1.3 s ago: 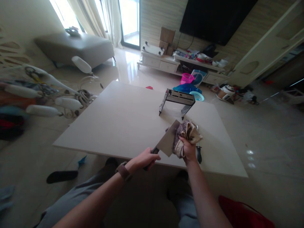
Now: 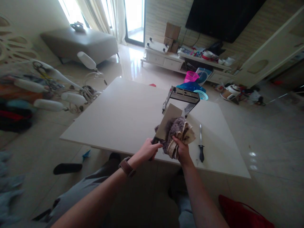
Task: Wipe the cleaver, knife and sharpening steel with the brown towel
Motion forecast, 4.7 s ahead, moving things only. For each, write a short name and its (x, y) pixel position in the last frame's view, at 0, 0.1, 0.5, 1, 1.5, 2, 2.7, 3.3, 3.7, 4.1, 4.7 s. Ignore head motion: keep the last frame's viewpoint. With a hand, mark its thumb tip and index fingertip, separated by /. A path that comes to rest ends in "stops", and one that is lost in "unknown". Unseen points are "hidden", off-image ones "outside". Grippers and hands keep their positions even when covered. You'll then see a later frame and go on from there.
steel cleaver with black handle: (166, 124) (166, 125) (169, 133) (170, 135) (165, 122) (164, 125) (164, 124) (164, 125) (166, 128) (167, 127) (172, 139)
brown patterned towel: (179, 135) (179, 135) (186, 134) (197, 135) (179, 134) (176, 135) (175, 135) (176, 134) (183, 133) (180, 134) (196, 133)
left hand: (163, 145)/(157, 151) (163, 145)/(156, 151) (163, 151)/(155, 155) (161, 148)/(152, 154) (161, 141)/(156, 148) (162, 143)/(158, 151) (161, 144)/(157, 150) (161, 144)/(157, 150) (161, 145)/(155, 151) (165, 145)/(158, 152) (165, 153)/(156, 156)
right hand: (172, 136)/(174, 132) (171, 136)/(174, 132) (178, 133)/(182, 129) (192, 131)/(194, 128) (173, 134)/(175, 130) (169, 136)/(171, 131) (167, 138)/(170, 132) (166, 139)/(172, 130) (175, 135)/(180, 128) (170, 136)/(176, 128) (186, 133)/(194, 127)

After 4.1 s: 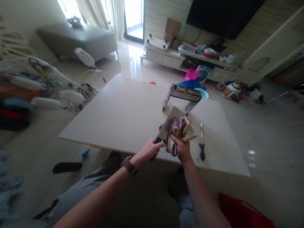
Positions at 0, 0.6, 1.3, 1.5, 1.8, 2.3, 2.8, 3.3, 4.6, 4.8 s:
steel cleaver with black handle: (168, 125) (172, 138) (169, 130) (166, 125) (168, 127) (171, 143) (173, 146) (161, 133) (166, 130) (167, 132)
brown patterned towel: (181, 132) (197, 132) (187, 132) (180, 133) (182, 134) (195, 136) (199, 139) (175, 140) (185, 133) (185, 136)
left hand: (165, 144)/(158, 151) (165, 152)/(156, 155) (164, 146)/(159, 152) (164, 144)/(159, 151) (165, 146)/(160, 152) (162, 160)/(153, 165) (165, 164)/(156, 168) (159, 150)/(154, 157) (159, 152)/(155, 155) (159, 155)/(156, 158)
right hand: (171, 135)/(177, 127) (187, 131)/(195, 126) (177, 133)/(182, 128) (170, 136)/(177, 127) (172, 136)/(178, 128) (184, 137)/(193, 130) (187, 138)/(194, 129) (165, 143)/(170, 134) (171, 135)/(178, 127) (173, 138)/(180, 130)

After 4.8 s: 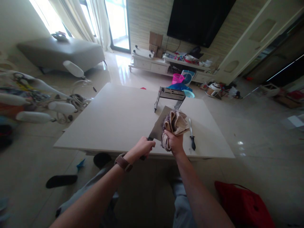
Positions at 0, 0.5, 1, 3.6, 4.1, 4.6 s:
steel cleaver with black handle: (159, 125) (164, 127) (169, 136) (157, 125) stops
brown patterned towel: (174, 127) (180, 126) (192, 128) (168, 127) (168, 127) (176, 126)
left hand: (154, 145)/(152, 147) (159, 144)/(157, 146) (156, 152)/(155, 152) (151, 142)/(150, 144) stops
right hand: (164, 129)/(170, 122) (171, 128)/(176, 122) (183, 127)/(189, 123) (160, 129)/(164, 125) (160, 129)/(164, 126) unknown

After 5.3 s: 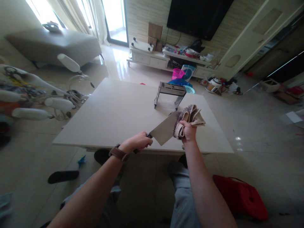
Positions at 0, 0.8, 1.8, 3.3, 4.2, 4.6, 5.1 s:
steel cleaver with black handle: (163, 130) (161, 120) (164, 130) (162, 123) (163, 125) (165, 128) (164, 125)
brown patterned towel: (189, 120) (173, 123) (185, 123) (175, 122) (181, 122) (188, 122) (181, 123)
left hand: (150, 145)/(148, 144) (158, 138)/(156, 139) (156, 145)/(154, 145) (157, 140)/(156, 142) (156, 142)/(154, 142) stops
right hand: (180, 120)/(187, 113) (165, 124)/(171, 117) (177, 123)/(183, 117) (168, 125)/(173, 118) (172, 123)/(179, 116) (180, 121)/(188, 115) (173, 123)/(180, 118)

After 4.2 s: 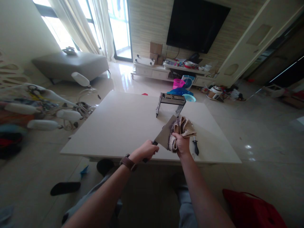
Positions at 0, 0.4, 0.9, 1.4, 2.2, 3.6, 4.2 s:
brown patterned towel: (181, 131) (188, 131) (181, 132) (177, 134) (175, 134) (174, 136) (179, 133)
right hand: (172, 132)/(179, 125) (180, 130)/(188, 124) (173, 132)/(180, 126) (170, 135)/(174, 131) (168, 136)/(173, 131) (166, 137)/(171, 133) (170, 134)/(176, 128)

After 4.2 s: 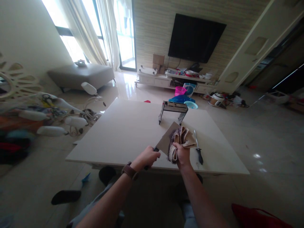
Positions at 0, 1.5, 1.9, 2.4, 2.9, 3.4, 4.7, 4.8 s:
brown patterned towel: (182, 141) (187, 140) (190, 139) (183, 139) (187, 140) (194, 140) (188, 139) (189, 139)
left hand: (158, 157)/(156, 159) (157, 158)/(153, 160) (158, 153)/(158, 156) (162, 151)/(160, 154) (160, 154)/(158, 157) (152, 145)/(153, 154) (167, 159)/(167, 156) (165, 162)/(165, 157)
right hand: (174, 142)/(180, 135) (178, 139)/(188, 133) (182, 138)/(187, 136) (175, 139)/(179, 135) (178, 139)/(183, 134) (187, 137)/(195, 134) (178, 138)/(186, 133) (180, 138)/(189, 132)

